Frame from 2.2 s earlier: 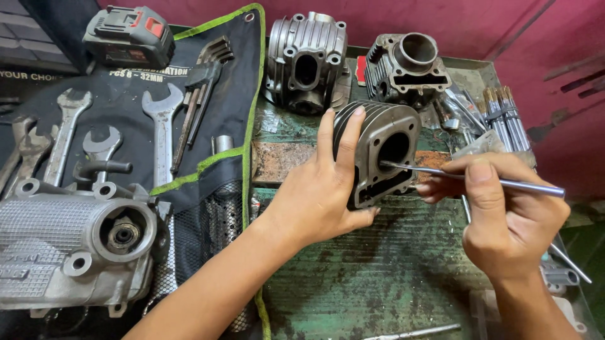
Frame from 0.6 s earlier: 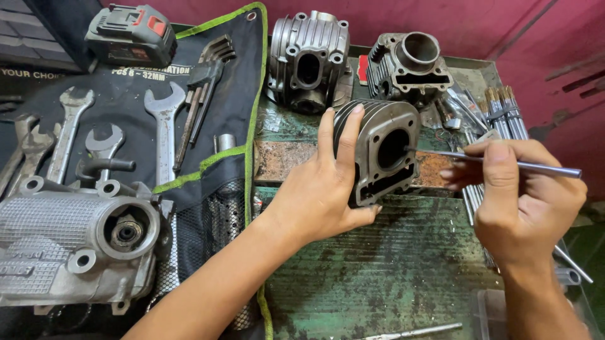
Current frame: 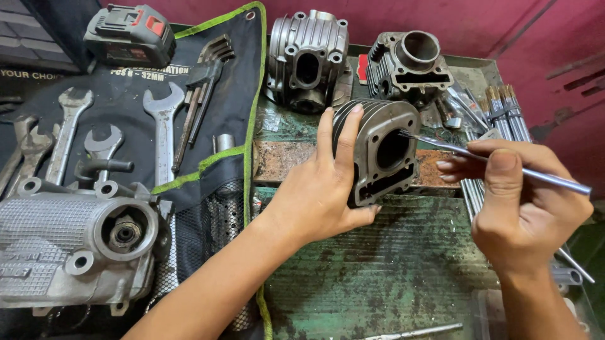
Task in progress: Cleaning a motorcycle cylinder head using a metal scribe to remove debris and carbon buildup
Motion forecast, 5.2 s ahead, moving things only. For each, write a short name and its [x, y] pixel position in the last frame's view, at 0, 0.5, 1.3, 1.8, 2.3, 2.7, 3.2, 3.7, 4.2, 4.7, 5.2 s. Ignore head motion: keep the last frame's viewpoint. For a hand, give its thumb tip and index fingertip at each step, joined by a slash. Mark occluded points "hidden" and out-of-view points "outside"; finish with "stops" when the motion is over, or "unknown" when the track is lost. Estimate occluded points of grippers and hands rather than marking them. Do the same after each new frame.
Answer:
thin metallic blue-handled scribe brush: [495, 161] [481, 173] [503, 161] [478, 184] [503, 166] [477, 187] [500, 160] [504, 160] [478, 186] [499, 160] [503, 162]
right hand: [497, 147]/[474, 151] [488, 158]/[459, 165] [509, 145]/[480, 147] [479, 171]/[456, 168] [509, 151]/[482, 155] [477, 168]/[449, 174] [508, 145]/[481, 148] [508, 142]/[480, 151] [478, 173]/[453, 172] [497, 144]/[477, 147] [510, 142]/[483, 158]

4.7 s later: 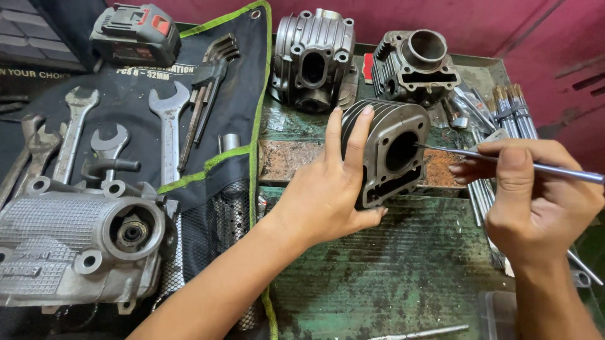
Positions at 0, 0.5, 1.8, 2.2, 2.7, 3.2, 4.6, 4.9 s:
finned metal engine cylinder block: [388, 152] [384, 151] [382, 150] [381, 150] stops
thin metallic blue-handled scribe brush: [510, 161] [513, 164] [523, 158] [528, 154] [508, 173] [516, 166] [513, 156] [514, 154]
left hand: [381, 217]/[364, 114] [385, 214]/[360, 113] [381, 212]/[353, 113] [382, 210]/[349, 112] [373, 207]/[346, 103] stops
right hand: [507, 146]/[486, 149] [521, 144]/[492, 159] [528, 135]/[501, 150] [523, 132]/[495, 149] [514, 143]/[484, 165] [521, 141]/[490, 155] [516, 131]/[496, 153] [517, 127]/[497, 149]

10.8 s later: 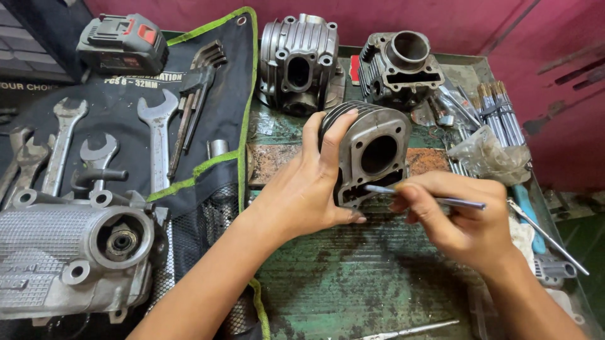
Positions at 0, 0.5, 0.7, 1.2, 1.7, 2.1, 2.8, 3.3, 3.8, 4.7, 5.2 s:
thin metallic blue-handled scribe brush: [423, 196] [412, 197] [409, 196] [393, 200] [396, 199] [392, 197] [389, 199] [390, 200] [390, 201] [391, 201] [438, 209]
right hand: [407, 189]/[398, 199] [393, 195]/[389, 196] [392, 200]/[384, 190] [381, 211]/[379, 193] [388, 207]/[387, 197] [381, 205]/[379, 193] [381, 204]/[379, 191] [380, 206]/[379, 193] [379, 205]/[381, 194] [383, 209]/[381, 195] [441, 203]/[444, 221]

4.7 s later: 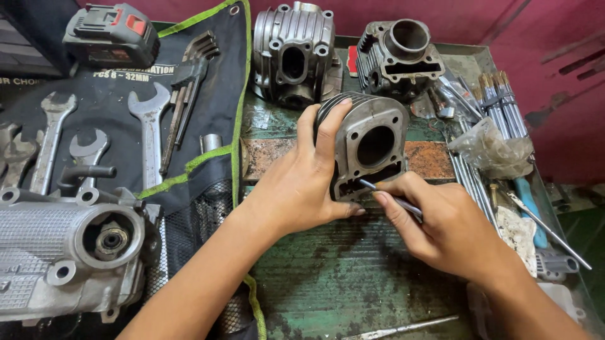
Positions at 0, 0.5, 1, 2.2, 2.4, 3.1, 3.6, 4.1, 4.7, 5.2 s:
thin metallic blue-handled scribe brush: [389, 196] [437, 204] [431, 209] [398, 203] [402, 197] [387, 200] [390, 205] [407, 206] [398, 206] [397, 211]
right hand: [381, 204]/[379, 190] [441, 199]/[443, 217] [435, 206]/[430, 221] [402, 214]/[388, 196] [408, 205]/[392, 196] [388, 215]/[373, 196] [395, 218]/[379, 203] [411, 214]/[393, 204] [405, 217]/[387, 205] [401, 222]/[385, 208]

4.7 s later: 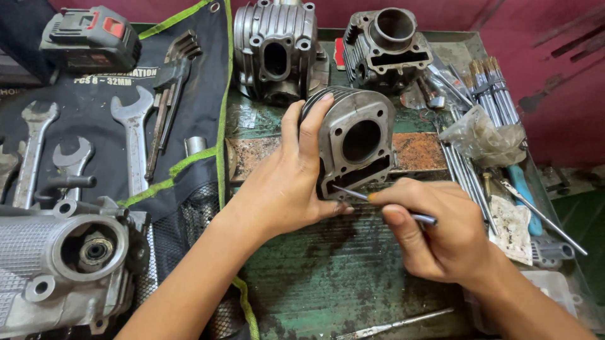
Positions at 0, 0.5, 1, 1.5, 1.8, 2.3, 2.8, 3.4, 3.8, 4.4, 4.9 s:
thin metallic blue-handled scribe brush: [384, 203] [383, 208] [372, 205] [389, 219] [376, 209] [392, 212] [367, 205] [373, 204] [381, 209] [368, 203] [364, 202]
right hand: [390, 214]/[373, 202] [386, 219]/[371, 206] [374, 216]/[361, 201] [392, 233]/[374, 214] [385, 223]/[369, 204] [398, 224]/[378, 208] [363, 222]/[354, 200] [372, 226]/[363, 198] [382, 219]/[375, 202] [365, 218]/[360, 199] [356, 214]/[355, 196]

